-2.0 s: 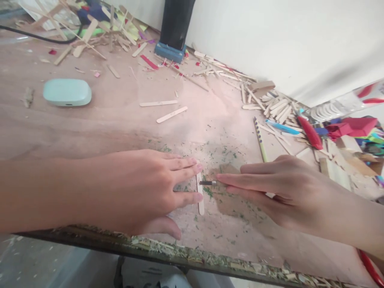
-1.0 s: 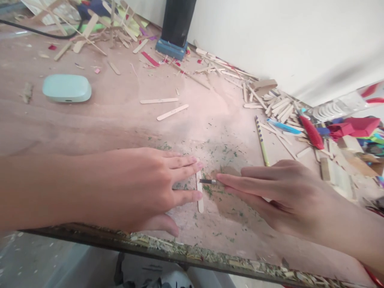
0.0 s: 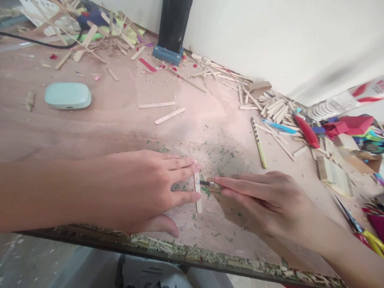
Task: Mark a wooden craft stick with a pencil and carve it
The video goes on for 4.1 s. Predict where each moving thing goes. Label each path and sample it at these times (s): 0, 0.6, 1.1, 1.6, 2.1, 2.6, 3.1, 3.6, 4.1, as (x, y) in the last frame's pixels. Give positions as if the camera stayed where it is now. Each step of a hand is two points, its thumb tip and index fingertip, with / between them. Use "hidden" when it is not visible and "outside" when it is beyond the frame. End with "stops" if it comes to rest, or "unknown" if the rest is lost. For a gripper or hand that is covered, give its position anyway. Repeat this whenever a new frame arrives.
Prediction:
wooden craft stick: (197, 189) (201, 198) (202, 199) stops
small carving knife: (215, 186) (227, 190) (221, 207) (216, 206) (213, 205) (212, 203) (211, 202) (211, 202) (219, 206)
left hand: (175, 234)/(199, 195) (180, 197)/(197, 198) (181, 177)/(185, 190) (170, 173)/(179, 194) (175, 171)/(175, 193) (165, 170)/(173, 193) (162, 171)/(170, 192) (160, 172)/(171, 193) (162, 174)/(170, 193)
right hand: (228, 191)/(209, 182) (241, 198)/(225, 188) (239, 222)/(218, 202) (235, 217)/(213, 201) (234, 217)/(210, 198) (233, 217)/(209, 197) (230, 217)/(208, 195) (229, 216)/(209, 195) (236, 217)/(220, 200)

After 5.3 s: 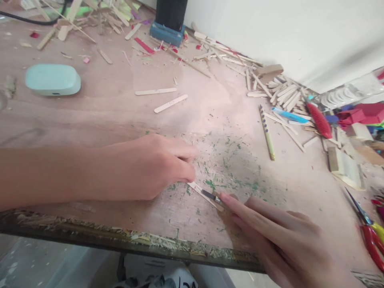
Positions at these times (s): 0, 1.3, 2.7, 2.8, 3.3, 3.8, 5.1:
small carving knife: (221, 202) (220, 201) (217, 200) (216, 198) (214, 197) (212, 197) hidden
right hand: (246, 222)/(220, 192) (244, 220)/(221, 194) (244, 217)/(220, 193) (241, 217)/(219, 192) (234, 216)/(217, 192) (228, 214)/(214, 192) unknown

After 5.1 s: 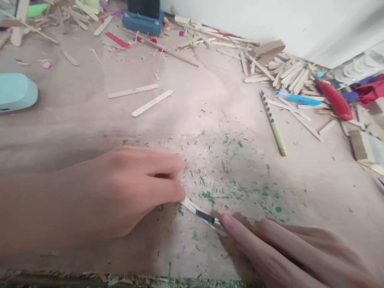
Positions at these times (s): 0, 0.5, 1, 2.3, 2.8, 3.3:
wooden craft stick: (202, 214) (199, 214) (198, 214) (196, 200) (185, 206) (185, 212)
left hand: (160, 181)/(170, 206) (158, 178)/(165, 207) (157, 179)/(165, 209) (160, 250)/(175, 271) (177, 225)/(202, 187) (187, 246)/(199, 184)

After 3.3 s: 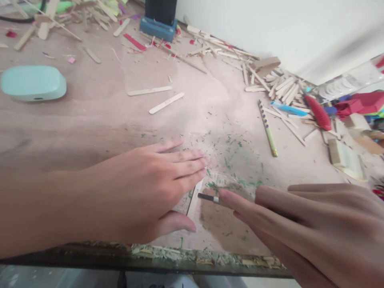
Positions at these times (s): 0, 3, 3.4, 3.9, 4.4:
left hand: (198, 224)/(206, 176) (197, 214)/(203, 180) (198, 223)/(205, 175) (200, 223)/(205, 175) (199, 226)/(205, 175)
right hand: (261, 214)/(220, 197) (250, 240)/(220, 222) (256, 224)/(228, 202) (245, 226)/(225, 198) (248, 220)/(226, 194)

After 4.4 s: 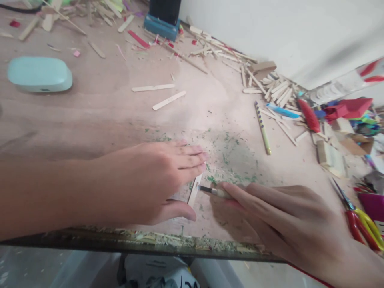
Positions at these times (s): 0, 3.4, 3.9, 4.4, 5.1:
right hand: (244, 209)/(225, 187) (245, 205)/(231, 207) (247, 213)/(227, 192) (238, 207)/(224, 201) (233, 197)/(217, 191)

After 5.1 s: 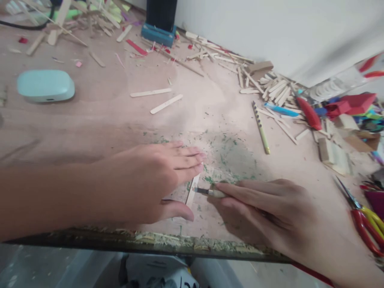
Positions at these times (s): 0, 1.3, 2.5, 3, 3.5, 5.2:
wooden craft stick: (193, 190) (194, 190) (194, 191) (193, 192) (194, 190) (201, 186)
small carving knife: (217, 194) (218, 190) (221, 188) (219, 187) (221, 182) (216, 171)
left hand: (196, 215)/(203, 167) (195, 216)/(203, 169) (194, 217)/(202, 169) (191, 218)/(201, 170) (190, 218)/(204, 168) (191, 164)/(188, 174)
right hand: (230, 196)/(214, 191) (236, 198)/(218, 188) (232, 193)/(217, 183) (227, 197)/(225, 199) (233, 190)/(220, 190) (226, 173)/(216, 178)

